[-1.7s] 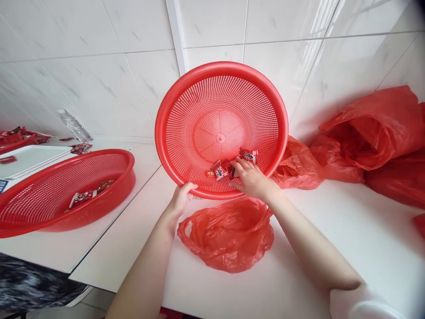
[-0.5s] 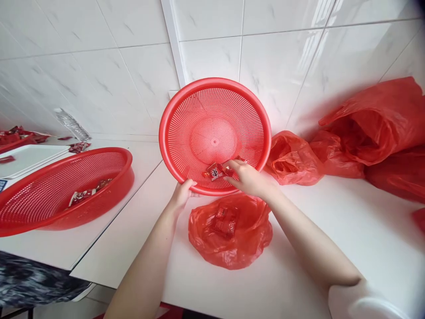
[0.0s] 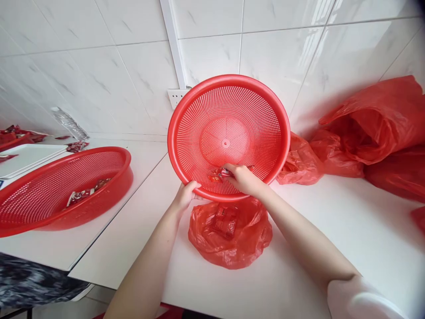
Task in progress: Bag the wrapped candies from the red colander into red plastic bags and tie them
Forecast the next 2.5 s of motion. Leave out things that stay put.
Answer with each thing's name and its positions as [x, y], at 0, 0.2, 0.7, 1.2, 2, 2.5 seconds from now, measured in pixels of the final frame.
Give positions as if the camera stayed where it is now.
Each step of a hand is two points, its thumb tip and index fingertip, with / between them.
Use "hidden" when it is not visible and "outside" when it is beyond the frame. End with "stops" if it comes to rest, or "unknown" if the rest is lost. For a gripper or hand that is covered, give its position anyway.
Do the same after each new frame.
red plastic colander: [228, 138] [220, 137] [223, 140] [221, 141] [231, 142] [229, 144]
red candy packet with white label: [224, 173] [224, 166] [225, 229] stops
dark red candy packet: [236, 168] [233, 172] [227, 180] [229, 178] [244, 228] [244, 228]
left hand: [201, 183]/[201, 185] [198, 182]/[199, 182] [198, 183]/[199, 183] [197, 182]/[198, 182] [200, 184]/[203, 182] [195, 181]/[199, 176]
right hand: [226, 176]/[222, 175] [224, 174]/[222, 169] [223, 188]/[221, 180] [230, 185]/[223, 180] [216, 193]/[212, 181] [224, 195]/[215, 194]

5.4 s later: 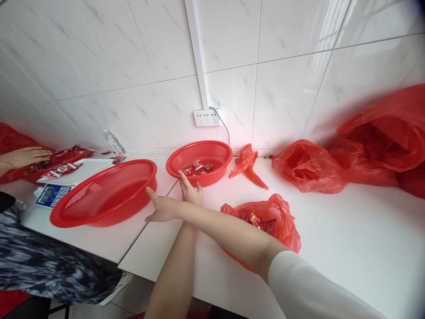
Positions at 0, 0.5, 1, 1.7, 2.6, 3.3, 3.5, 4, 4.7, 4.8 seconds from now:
red plastic colander: [106, 193] [137, 187] stops
red plastic colander: [199, 163] [212, 159] stops
red plastic bag: [267, 226] [265, 234] [295, 185] [280, 202] [278, 186] [284, 202] [277, 199] [287, 217] [277, 202] [277, 205]
left hand: [200, 180]/[184, 172] [233, 215]/[225, 217] [213, 147]/[217, 134] [272, 161]/[270, 172] [265, 166]/[261, 176] [278, 187]/[280, 189] [277, 183]/[279, 190] [261, 168]/[283, 189] [261, 167]/[283, 179] [262, 167]/[282, 180]
right hand: [140, 228]/[145, 189] [267, 205]/[265, 189] [334, 125]/[330, 125] [275, 176]/[275, 171] [273, 187]/[263, 166] [264, 186]/[252, 160] [264, 185]/[251, 163] [276, 172]/[257, 171] [271, 193]/[255, 169] [271, 193]/[255, 169]

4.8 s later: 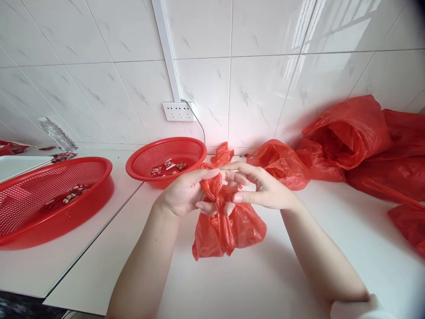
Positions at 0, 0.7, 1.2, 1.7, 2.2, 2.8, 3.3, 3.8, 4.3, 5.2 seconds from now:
red plastic bag: [227, 223] [225, 222] [225, 213] [223, 202] [231, 212] [232, 195] [231, 200] [234, 193] [248, 196] [325, 237]
left hand: [223, 171]/[246, 185] [226, 192]/[243, 190] [220, 194]/[236, 183] [224, 177]/[226, 155] [226, 177]/[236, 155] [214, 163]/[216, 144] [200, 163]/[204, 143] [193, 165]/[195, 129] [199, 177]/[207, 155] [188, 172]/[203, 166]
right hand: [233, 201]/[217, 173] [230, 202]/[220, 185] [227, 197]/[215, 175] [229, 172]/[221, 159] [234, 163]/[238, 155] [249, 163]/[246, 153] [242, 159]/[239, 158] [262, 151]/[256, 154] [268, 155]/[268, 158] [319, 217]/[320, 219]

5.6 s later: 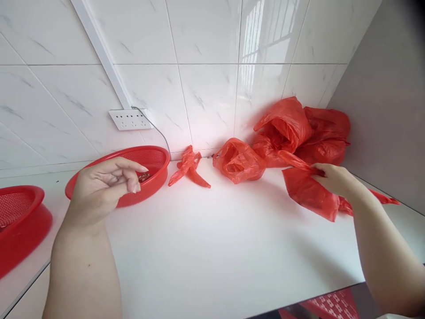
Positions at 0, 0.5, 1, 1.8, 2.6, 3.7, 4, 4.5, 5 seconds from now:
red plastic bag: [311, 190] [312, 202] stops
red plastic bag: [188, 167] [188, 167] [186, 174] [182, 197] [161, 189] [171, 190] [194, 216] [194, 202] [192, 203]
left hand: [134, 184]/[141, 173] [143, 183]/[150, 173] [146, 184]/[157, 170] [186, 194]/[191, 177] [155, 162]/[156, 164] [147, 166]/[156, 192] [172, 209]/[174, 214] unknown
right hand: [317, 179]/[312, 177] [227, 183]/[223, 185] unknown

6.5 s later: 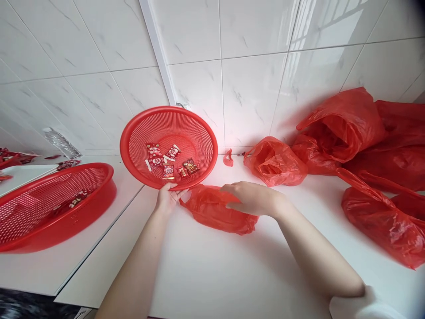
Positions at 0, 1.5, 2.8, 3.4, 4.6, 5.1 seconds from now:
red plastic colander: [169, 149] [192, 137] [220, 137] [222, 140] [226, 134] [215, 134]
red patterned candy packet: [189, 167] [189, 167] [189, 167] [189, 167] [225, 171] [223, 189]
red and white wrapped candy: hidden hidden [216, 180] [219, 186] [223, 208] [223, 208]
left hand: [177, 185]/[177, 180] [196, 188]/[195, 183] [210, 195]/[212, 182] [211, 196]/[213, 185] [205, 192]/[207, 186] [201, 190]/[199, 177]
right hand: [230, 205]/[222, 195] [221, 204]/[220, 198] [216, 188]/[214, 168] [217, 191]/[210, 176] [221, 180]/[223, 161] [224, 192]/[212, 186]

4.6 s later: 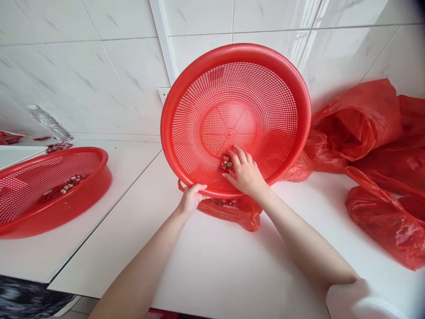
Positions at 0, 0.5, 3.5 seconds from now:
red plastic colander: [235, 121] [221, 120] outside
red patterned candy packet: [227, 163] [225, 182] hidden
left hand: [207, 185]/[209, 178] [202, 182]/[200, 168] unknown
right hand: [224, 173]/[227, 152] [227, 185]/[215, 178] [60, 228]/[80, 204]

